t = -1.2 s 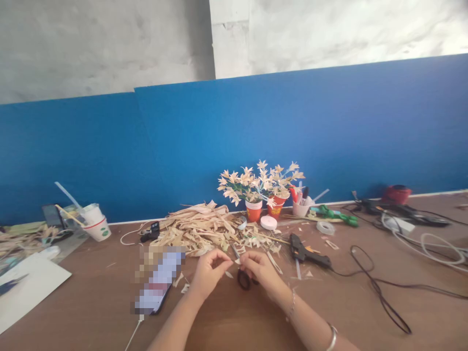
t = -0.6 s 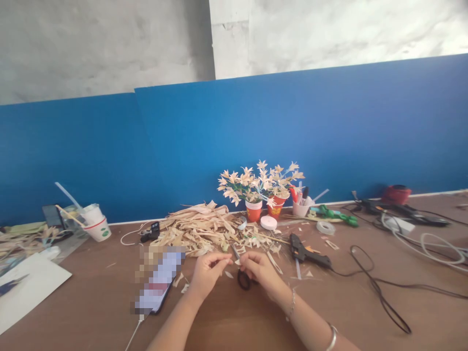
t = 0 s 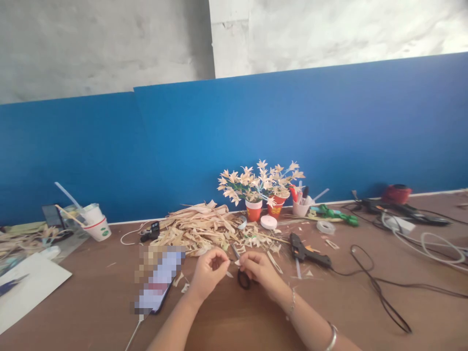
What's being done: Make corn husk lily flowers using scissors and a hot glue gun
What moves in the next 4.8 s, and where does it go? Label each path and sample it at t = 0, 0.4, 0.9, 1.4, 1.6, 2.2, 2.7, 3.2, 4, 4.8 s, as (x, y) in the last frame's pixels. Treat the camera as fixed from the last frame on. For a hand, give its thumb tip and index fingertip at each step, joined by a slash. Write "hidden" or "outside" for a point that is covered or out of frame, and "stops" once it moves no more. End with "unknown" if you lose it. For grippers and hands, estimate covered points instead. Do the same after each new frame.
right hand: (240, 259)/(242, 270) (239, 260)/(241, 270) (239, 261)/(242, 270) (239, 260)/(242, 270) (240, 261)/(241, 271) (239, 262)/(241, 269) (239, 262)/(241, 271) (238, 260)/(240, 272) (239, 263)/(235, 257) (246, 257)/(244, 259)

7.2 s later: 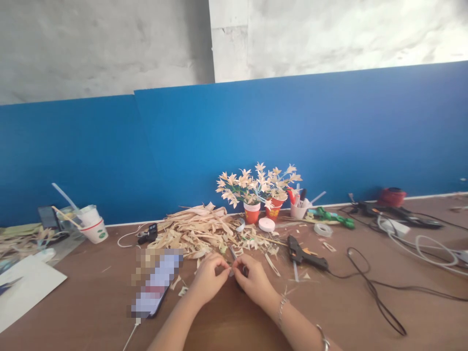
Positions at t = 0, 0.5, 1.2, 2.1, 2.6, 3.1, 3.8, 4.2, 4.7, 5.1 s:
small corn husk petal: (231, 270) (232, 268) (232, 267) (229, 264) (228, 262) (231, 267) (231, 269) (229, 260) (232, 265) (228, 261)
left hand: (227, 268)/(228, 273) (227, 267)/(228, 273) (226, 267)/(228, 271) (206, 270)/(209, 275) (223, 264)/(227, 266) (225, 267)/(232, 262) (226, 266)/(227, 273) (224, 263)/(225, 269) (227, 266)/(228, 271) (223, 264)/(224, 270)
right hand: (236, 269)/(234, 270) (238, 270)/(237, 274) (238, 268)/(236, 272) (241, 269)/(234, 269) (236, 268)/(229, 264) (236, 264)/(238, 274) (237, 269)/(236, 273) (245, 262)/(242, 264) (237, 265)/(235, 268) (246, 262)/(243, 266)

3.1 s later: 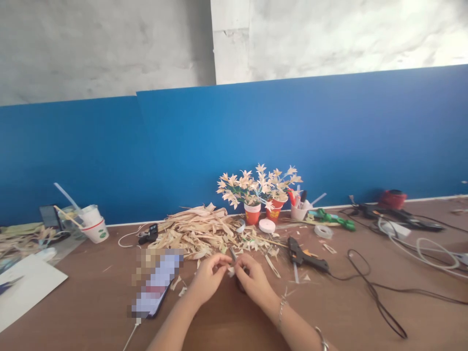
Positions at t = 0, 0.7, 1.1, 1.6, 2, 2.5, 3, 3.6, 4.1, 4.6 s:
left hand: (225, 268)/(232, 263) (226, 267)/(227, 274) (224, 264)/(225, 270) (227, 267)/(228, 273) (223, 265)/(224, 271) (227, 268)/(229, 272) (210, 282)/(207, 285) (225, 276)/(223, 270) (224, 273)/(230, 273) (226, 270)/(229, 274)
right hand: (237, 265)/(238, 275) (237, 270)/(236, 275) (245, 263)/(242, 266) (237, 266)/(235, 270) (246, 263)/(243, 267) (237, 268)/(235, 273) (239, 269)/(234, 273) (237, 278)/(224, 271) (235, 272)/(233, 276) (237, 271)/(237, 277)

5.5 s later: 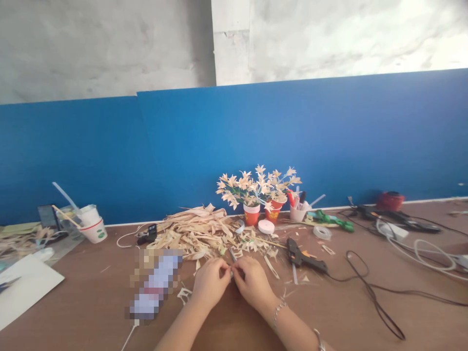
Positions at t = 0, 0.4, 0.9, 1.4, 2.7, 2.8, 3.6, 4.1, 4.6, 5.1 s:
black-handled scissors: (237, 266) (237, 266) (237, 266) (237, 266) (238, 266) (239, 266) (252, 238) (250, 240) (246, 243) (246, 243)
small corn husk petal: (231, 271) (223, 265) (232, 269) (221, 268) hidden hidden hidden hidden hidden hidden
left hand: (226, 269)/(229, 272) (220, 266)/(222, 268) (227, 271)/(230, 275) (217, 269)/(218, 273) (190, 242)/(194, 251) (185, 239)/(189, 247) (215, 279)/(232, 283) (190, 242)/(193, 238) (175, 240)/(175, 237) (196, 249)/(200, 246)
right hand: (237, 268)/(234, 274) (242, 265)/(238, 270) (237, 270)/(236, 277) (246, 270)/(245, 270) (254, 273)/(250, 269) (255, 274)/(251, 269) (257, 245)/(258, 236) (255, 250)/(255, 239) (253, 251)/(252, 240) (253, 253)/(251, 240)

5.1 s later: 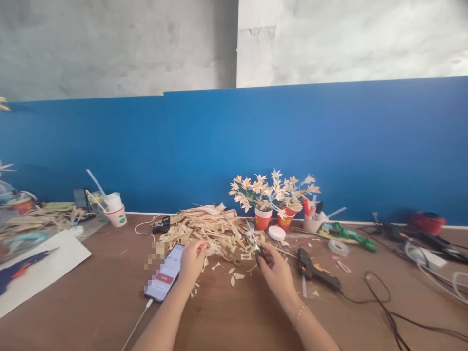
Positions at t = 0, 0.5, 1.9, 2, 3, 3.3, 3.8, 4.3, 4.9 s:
black-handled scissors: (258, 249) (260, 252) (249, 268) (245, 274) (238, 269) stops
wide corn husk strip: hidden (211, 243) (221, 243) (220, 242) (214, 239) (220, 243) (221, 248) stops
left hand: (204, 245)/(208, 243) (207, 246)/(212, 245) (218, 247)/(216, 261) (217, 247)/(215, 260) (212, 243)/(211, 257) (218, 247)/(216, 262) (221, 249)/(219, 263) (215, 244)/(213, 243) (218, 243)/(217, 247)
right hand: (260, 257)/(260, 245) (259, 255)/(258, 244) (240, 273)/(245, 266) (236, 280)/(241, 273) (233, 277)/(232, 273) (231, 282)/(230, 275) (228, 272)/(228, 272) (230, 276)/(230, 274) (232, 280)/(230, 279)

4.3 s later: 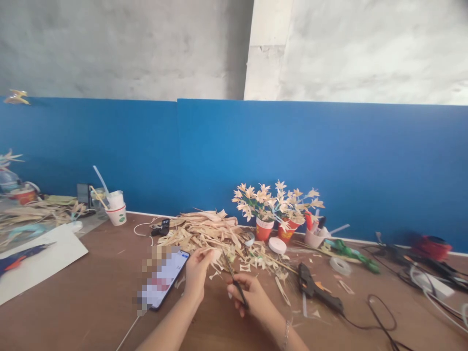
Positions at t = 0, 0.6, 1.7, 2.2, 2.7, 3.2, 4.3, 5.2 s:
black-handled scissors: (234, 280) (233, 281) (233, 281) (234, 283) (233, 283) (234, 286) (234, 295) (235, 296)
wide corn husk strip: (216, 254) (218, 257) (221, 263) (219, 264) (218, 265) (217, 267) stops
left hand: (214, 252)/(212, 250) (217, 250)/(215, 255) (222, 254)/(218, 261) (218, 253)/(217, 258) stops
right hand: (227, 287)/(227, 285) (229, 291)/(227, 290) (227, 290)/(229, 291) (228, 293)/(229, 295) (229, 294)/(231, 298) (230, 300)/(231, 302) (230, 310)/(233, 309) (231, 313)/(232, 312)

